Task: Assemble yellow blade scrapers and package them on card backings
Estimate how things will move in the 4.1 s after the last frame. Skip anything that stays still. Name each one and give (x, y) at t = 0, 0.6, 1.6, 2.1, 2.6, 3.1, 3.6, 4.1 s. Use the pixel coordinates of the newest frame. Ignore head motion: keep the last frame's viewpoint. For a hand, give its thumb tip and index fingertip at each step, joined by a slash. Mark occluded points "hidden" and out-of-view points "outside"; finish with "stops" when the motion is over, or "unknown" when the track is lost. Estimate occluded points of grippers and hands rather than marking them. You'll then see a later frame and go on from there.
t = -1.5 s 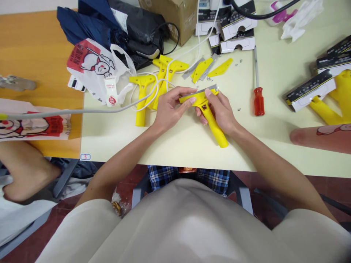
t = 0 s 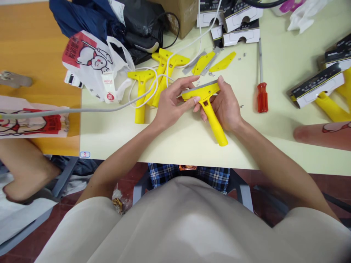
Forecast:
left hand: (200, 100)/(199, 83) (198, 94)/(198, 89) (196, 92)/(203, 82) (196, 96)/(201, 87) (197, 92)/(201, 88) (198, 90)/(203, 86) (195, 91)/(200, 89) (195, 91)/(200, 87)
right hand: (227, 66)/(197, 94) (211, 77)/(203, 103) (222, 77)/(203, 103) (218, 78)/(204, 102) (210, 79)/(203, 100) (212, 79)/(202, 98) (210, 78)/(200, 102) (208, 78)/(202, 103)

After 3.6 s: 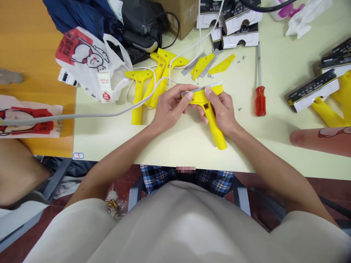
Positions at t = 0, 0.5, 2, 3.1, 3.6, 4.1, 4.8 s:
yellow blade scraper: (209, 113) (209, 113) (213, 110) (238, 94) (225, 102) (220, 106) (218, 106)
left hand: (193, 93)/(198, 91) (194, 94)/(198, 90) (182, 86)/(189, 75) (194, 87)/(195, 88) (195, 82)/(192, 85) (205, 86)/(200, 87) (204, 89)/(205, 79)
right hand: (209, 81)/(199, 104) (207, 81)/(201, 105) (219, 76)/(205, 99) (256, 50)/(231, 81) (237, 65)/(220, 90) (225, 72)/(213, 96) (220, 76)/(212, 97)

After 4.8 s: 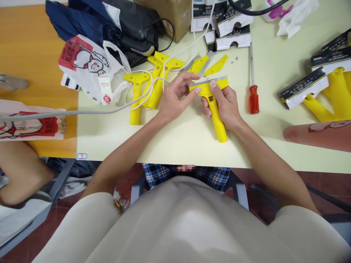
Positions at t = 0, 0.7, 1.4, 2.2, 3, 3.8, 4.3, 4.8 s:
yellow blade scraper: (213, 105) (212, 107) (210, 106) (233, 92) (221, 100) (223, 98) (221, 100) (205, 113)
small metal nut: hidden (200, 91) (200, 90) (222, 71) (209, 81) (214, 77) (209, 81) hidden
small metal nut: hidden hidden hidden hidden hidden (210, 121) (205, 96) (201, 93)
left hand: (199, 90)/(200, 80) (198, 89)/(201, 83) (198, 88)/(198, 82) (191, 72)/(195, 70) (191, 82)/(188, 82) (209, 124)/(203, 113) (206, 100)/(202, 97) (200, 95)/(205, 94)
right hand: (212, 78)/(207, 96) (210, 82)/(205, 96) (211, 84)/(206, 89) (235, 65)/(236, 73) (218, 76)/(221, 81) (225, 71)/(223, 82) (218, 76)/(221, 83) (193, 101)/(198, 99)

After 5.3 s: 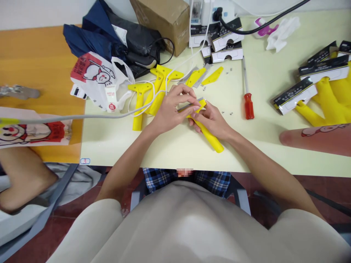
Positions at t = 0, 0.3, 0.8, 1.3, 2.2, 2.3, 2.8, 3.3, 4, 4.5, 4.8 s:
yellow blade scraper: (201, 123) (200, 124) (200, 124) (201, 120) (203, 106) (203, 105) (202, 102) (198, 106) (196, 110) stops
left hand: (200, 108)/(198, 107) (200, 110)/(197, 101) (200, 108)/(198, 100) (200, 103)/(197, 94) (215, 122)/(212, 94) (214, 121)/(212, 95) (210, 111)/(214, 91) (205, 109)/(200, 100) (204, 108)/(193, 100) (204, 103)/(196, 100) (203, 101)/(195, 99)
right hand: (189, 113)/(192, 109) (188, 118)/(189, 111) (189, 115)/(188, 107) (191, 109)/(194, 105) (205, 95)/(197, 94) (204, 97)/(197, 94) (208, 97)/(199, 92) (203, 103)/(201, 93) (228, 80)/(219, 81) (207, 94)/(207, 92) (206, 95)/(207, 93)

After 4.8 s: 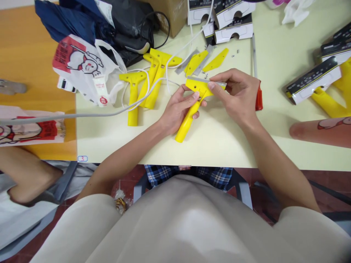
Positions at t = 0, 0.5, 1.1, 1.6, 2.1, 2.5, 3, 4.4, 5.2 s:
yellow blade scraper: (195, 104) (194, 105) (190, 99) (192, 101) (193, 101) (192, 101) (193, 104) (195, 108) (197, 109)
small metal screw: (235, 104) (235, 104) (235, 104) (235, 104) (235, 98) (229, 91) (223, 74) (198, 92) hidden
left hand: (204, 91)/(195, 89) (203, 93)/(194, 86) (196, 84)/(187, 84) (199, 88)/(190, 82) (200, 89)/(193, 85) (200, 87)/(192, 86) (202, 91)/(194, 90) (206, 96)/(196, 96) (208, 99)/(196, 98)
right hand: (208, 83)/(210, 81) (209, 82)/(208, 84) (236, 113)/(238, 95) (237, 107)/(233, 102) (238, 108)/(238, 99) (238, 92)/(231, 93) (233, 79)/(224, 73) (204, 92)/(201, 93) (203, 92)/(202, 91)

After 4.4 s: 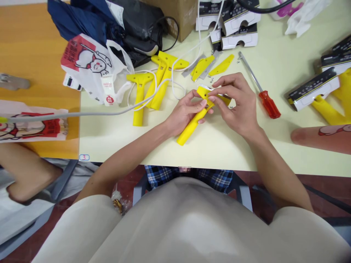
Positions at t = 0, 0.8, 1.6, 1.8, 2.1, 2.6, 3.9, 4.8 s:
right hand: (212, 96)/(208, 96) (211, 95)/(209, 95) (209, 95)/(211, 95) (209, 95)/(213, 94) (207, 100)/(212, 96) (208, 97)/(213, 96) (209, 96)/(214, 96) (209, 95)/(217, 90)

